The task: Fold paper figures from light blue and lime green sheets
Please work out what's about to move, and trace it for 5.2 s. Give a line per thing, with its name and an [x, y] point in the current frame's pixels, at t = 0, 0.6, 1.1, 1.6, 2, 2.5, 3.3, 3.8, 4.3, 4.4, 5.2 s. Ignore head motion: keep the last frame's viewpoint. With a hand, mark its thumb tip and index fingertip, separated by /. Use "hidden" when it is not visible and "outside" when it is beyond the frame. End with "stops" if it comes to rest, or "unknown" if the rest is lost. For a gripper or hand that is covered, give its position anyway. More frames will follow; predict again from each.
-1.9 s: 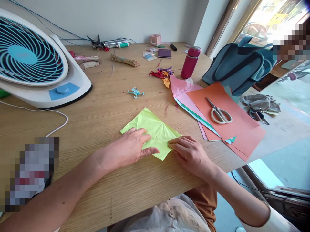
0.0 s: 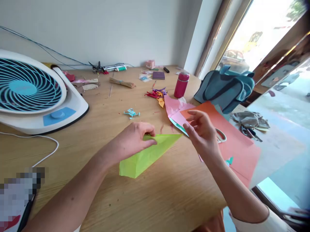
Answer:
lime green paper sheet: [144, 153] [150, 153] [149, 156] [150, 155] [149, 156] [150, 156] [147, 165] [145, 166] [144, 168] [144, 168] [140, 176]
left hand: [156, 142]/[152, 142] [159, 137]/[155, 140] [158, 137]/[154, 139] [159, 137]/[157, 141] [159, 138]/[156, 143] [158, 138]/[155, 142] [162, 141]/[155, 146] [160, 142]/[155, 148] [159, 143]/[153, 148] [159, 143]/[154, 148] [161, 142]/[161, 147]
right hand: [182, 128]/[182, 118] [168, 134]/[167, 138] [172, 133]/[173, 138] [172, 134]/[173, 139] [173, 133]/[174, 139] [175, 131]/[177, 138] [171, 134]/[174, 141] [170, 134]/[172, 142] [170, 134]/[172, 139] [170, 135]/[172, 139] [166, 139]/[167, 143]

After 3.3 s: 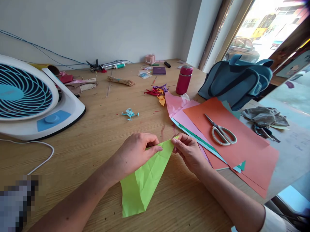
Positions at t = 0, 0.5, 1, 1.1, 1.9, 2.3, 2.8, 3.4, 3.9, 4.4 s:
lime green paper sheet: [144, 177] [142, 178] [142, 180] [142, 181] [137, 191] [137, 191] [137, 188] [135, 186] [130, 172] [138, 182]
left hand: [163, 147]/[155, 154] [160, 148]/[154, 155] [159, 149]/[153, 155] [159, 150]/[153, 155] [161, 148]/[161, 155] [161, 148]/[162, 154] [162, 148]/[161, 154] [160, 147]/[160, 154] [155, 148]/[162, 145] [167, 159]/[175, 164]
right hand: [172, 139]/[176, 147] [171, 140]/[174, 148] [172, 140]/[174, 145] [171, 140]/[174, 145] [167, 145]/[169, 150] [168, 146]/[170, 148] [171, 141]/[173, 150] [167, 144]/[172, 151] [169, 146]/[172, 151] [183, 161]/[186, 166]

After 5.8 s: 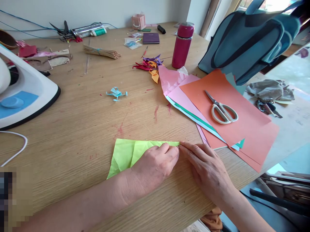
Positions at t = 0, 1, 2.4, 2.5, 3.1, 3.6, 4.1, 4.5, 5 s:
lime green paper sheet: [138, 159] [138, 165] [138, 164] [138, 163] [140, 159] stops
left hand: [167, 159]/[174, 154] [137, 144]/[135, 149] [138, 146]/[140, 149] [142, 151]/[141, 152] [154, 167]/[141, 155] [152, 166]/[140, 151] [152, 167]/[153, 148] [152, 169]/[153, 147] [153, 165]/[153, 150]
right hand: [191, 160]/[178, 147] [191, 159]/[178, 145] [191, 161]/[175, 146] [192, 162]/[174, 148] [189, 166]/[173, 152] [188, 166]/[173, 152] [188, 166]/[173, 152] [187, 167]/[173, 152] [192, 168]/[171, 153]

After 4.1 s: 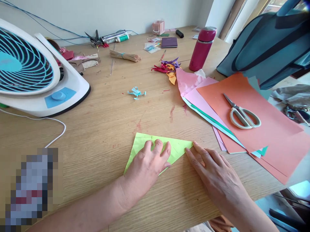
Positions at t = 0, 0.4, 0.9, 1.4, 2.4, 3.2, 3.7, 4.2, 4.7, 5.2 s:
left hand: [166, 161]/[168, 143] [165, 163]/[167, 143] [167, 159]/[168, 146] [169, 163]/[175, 150] [169, 168]/[175, 150] [167, 153]/[181, 153] [169, 153]/[182, 154] [161, 158]/[177, 159] [153, 166]/[169, 166] [140, 171]/[159, 174]
right hand: [202, 165]/[188, 150] [201, 166]/[187, 150] [206, 168]/[185, 151] [205, 165]/[185, 151] [174, 144]/[159, 140] [171, 143]/[171, 142] [173, 140]/[175, 143] [173, 140]/[161, 139] [174, 138]/[159, 138] [175, 138]/[159, 138]

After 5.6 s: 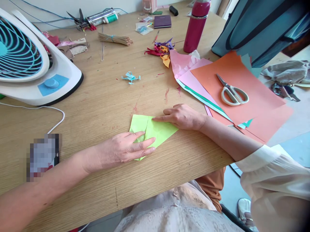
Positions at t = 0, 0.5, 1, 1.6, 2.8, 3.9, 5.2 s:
lime green paper sheet: [149, 133] [148, 133] [148, 134] [153, 130] [169, 88] [168, 99] [165, 137]
left hand: [136, 147]/[152, 151] [128, 154]/[145, 159] [122, 160]/[139, 169] [158, 147]/[167, 131] [152, 90]/[149, 92] [150, 91]/[145, 102] [147, 154]/[160, 139]
right hand: [169, 118]/[155, 120] [169, 118]/[154, 119] [170, 118]/[154, 119] [173, 112]/[165, 113] [175, 103]/[171, 100] [181, 95]/[180, 104] [188, 142]/[172, 133]

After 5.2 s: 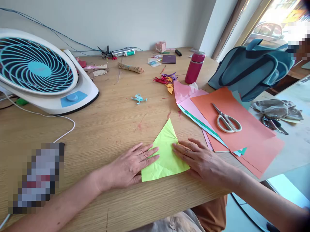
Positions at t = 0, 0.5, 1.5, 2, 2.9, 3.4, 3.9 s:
lime green paper sheet: [165, 157] [165, 154] [165, 142] stops
left hand: [146, 173]/[160, 158] [143, 170]/[154, 164] [156, 151]/[148, 153] [159, 148]/[152, 147] [158, 148]/[153, 147] [160, 149]/[154, 146] [161, 148]/[155, 145]
right hand: [187, 164]/[172, 153] [187, 166]/[177, 161] [176, 143]/[184, 149] [176, 142]/[178, 143] [176, 142]/[175, 138] [180, 148]/[176, 150] [185, 159]/[172, 151]

